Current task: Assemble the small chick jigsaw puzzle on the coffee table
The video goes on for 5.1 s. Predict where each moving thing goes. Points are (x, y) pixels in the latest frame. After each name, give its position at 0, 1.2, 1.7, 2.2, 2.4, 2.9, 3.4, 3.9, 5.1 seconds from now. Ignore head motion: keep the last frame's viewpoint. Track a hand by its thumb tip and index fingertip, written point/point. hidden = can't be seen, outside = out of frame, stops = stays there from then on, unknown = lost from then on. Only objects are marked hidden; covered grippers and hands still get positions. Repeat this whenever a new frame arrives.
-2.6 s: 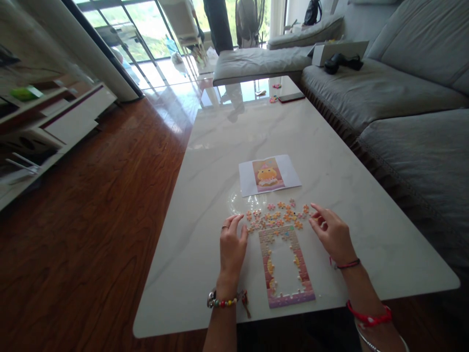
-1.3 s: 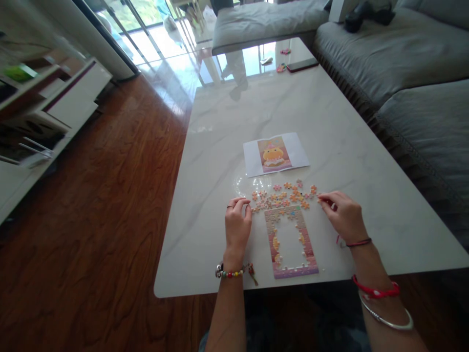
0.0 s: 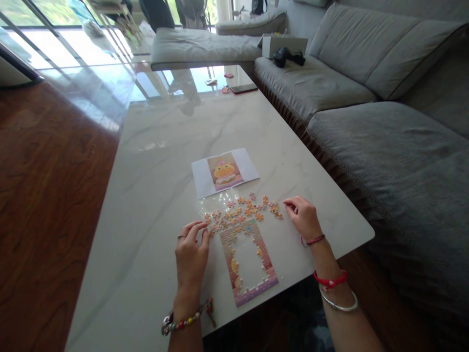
pink jigsaw piece: (232, 204) (232, 204) (232, 204) (232, 204) (232, 204) (232, 204) (232, 206) (232, 208) (240, 236)
left hand: (206, 230)/(208, 226) (192, 239)/(196, 233) (194, 237)/(198, 233) (196, 237)/(200, 232) (196, 237)/(200, 232) (197, 237)/(202, 232) (199, 234)/(204, 229) (203, 237)/(208, 233) (235, 246)/(241, 240)
right hand: (288, 206)/(283, 206) (263, 217)/(261, 216) (266, 215)/(263, 214) (266, 215)/(263, 214) (266, 215)/(263, 215) (260, 215)/(258, 213) (230, 209)/(230, 208) (233, 208)/(232, 207) (246, 234)/(244, 236)

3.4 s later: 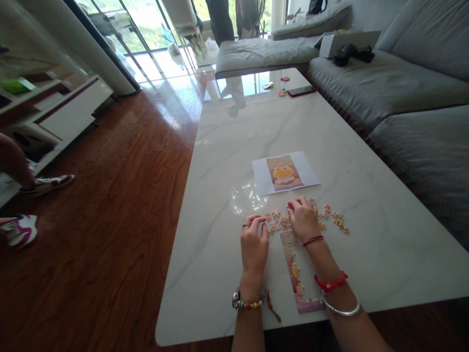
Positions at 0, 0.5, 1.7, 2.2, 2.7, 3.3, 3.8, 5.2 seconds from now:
pink jigsaw piece: (290, 207) (289, 208) (302, 238) (298, 208) (288, 208) stops
left hand: (263, 226)/(268, 223) (267, 230)/(272, 227) (298, 246)/(303, 242) (283, 223)/(286, 218) (275, 223)/(278, 217) (282, 226)/(285, 220) (282, 224)/(285, 218) (274, 220)/(276, 215)
right hand: (289, 208)/(287, 207) (291, 208)/(289, 207) (308, 237)/(305, 238) (302, 208)/(300, 210) (297, 204)/(295, 206) (328, 212)/(327, 213) (347, 207)/(346, 211) (355, 208)/(351, 212)

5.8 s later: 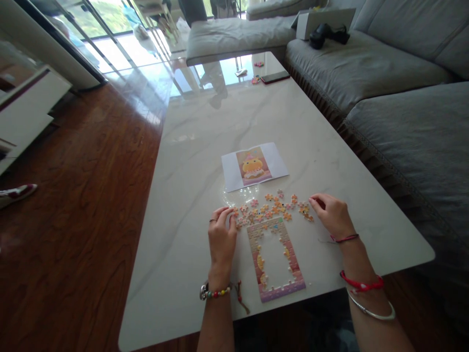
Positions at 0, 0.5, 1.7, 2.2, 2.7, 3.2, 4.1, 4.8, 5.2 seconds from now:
left hand: (232, 216)/(235, 211) (223, 220)/(229, 212) (238, 218)/(243, 212) (247, 215)/(251, 210) (245, 216)/(250, 211) (238, 218)/(244, 211) (225, 221)/(232, 214) (255, 217)/(259, 212) (256, 217)/(260, 212)
right hand: (311, 200)/(310, 203) (308, 202)/(307, 204) (307, 202)/(305, 204) (316, 200)/(312, 203) (314, 201)/(311, 204) (309, 203)/(307, 205) (300, 206)/(299, 207) (310, 201)/(308, 204) (314, 200)/(311, 204)

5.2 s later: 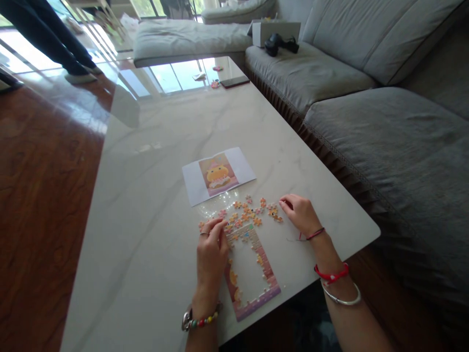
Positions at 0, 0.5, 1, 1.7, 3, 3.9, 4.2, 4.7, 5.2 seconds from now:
left hand: (224, 231)/(229, 224) (212, 233)/(218, 226) (206, 235)/(212, 227) (192, 245)/(205, 240) (191, 245)/(204, 237) stops
right hand: (281, 202)/(280, 206) (278, 205)/(276, 207) (275, 206)/(272, 197) (274, 208)/(276, 210) stops

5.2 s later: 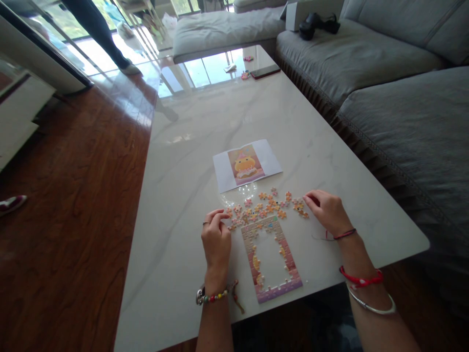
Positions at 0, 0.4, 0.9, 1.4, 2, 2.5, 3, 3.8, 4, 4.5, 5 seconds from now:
orange and pink jigsaw piece: (305, 215) (305, 215) (305, 215) (305, 215) (305, 215) (305, 215) (305, 215) (303, 217) (297, 226) (284, 284) (285, 281)
left hand: (220, 225)/(230, 219) (220, 224)/(230, 219) (221, 223)/(230, 219) (221, 222)/(230, 219) (221, 222)/(230, 219) (221, 223)/(230, 219) (221, 223)/(230, 220) (228, 231)/(237, 229) (232, 236)/(242, 233) (270, 259)/(275, 252) (281, 277)/(283, 267)
right hand: (305, 198)/(305, 203) (305, 198)/(305, 203) (305, 199)/(304, 203) (305, 198)/(304, 202) (305, 199)/(305, 203) (306, 199)/(306, 202) (303, 199)/(302, 203) (306, 218)/(305, 219) (302, 226)/(299, 224) (292, 278)/(284, 278) (294, 275)/(287, 279)

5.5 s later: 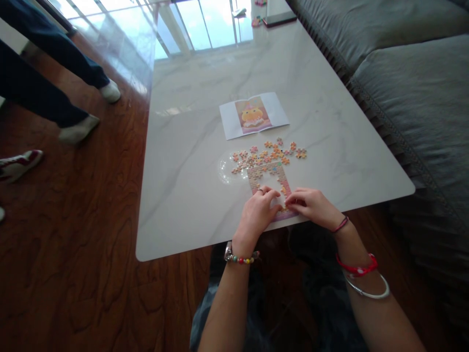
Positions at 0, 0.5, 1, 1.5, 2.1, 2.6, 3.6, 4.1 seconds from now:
orange and pink jigsaw piece: (283, 207) (283, 209) (281, 211) (281, 213) (272, 209) (265, 211) (269, 212) (270, 213)
left hand: (279, 207)/(281, 199) (266, 201)/(277, 199) (286, 213)/(281, 197) (285, 213)/(283, 191) (276, 214)/(267, 177) (265, 211)/(265, 193) (260, 211)/(266, 191) (259, 211)/(265, 191)
right hand: (290, 206)/(286, 208) (290, 207)/(287, 211) (286, 208)/(285, 214) (286, 211)/(286, 215) (277, 208)/(274, 210) (271, 210)/(267, 214) (277, 211)/(274, 215) (277, 208)/(274, 213)

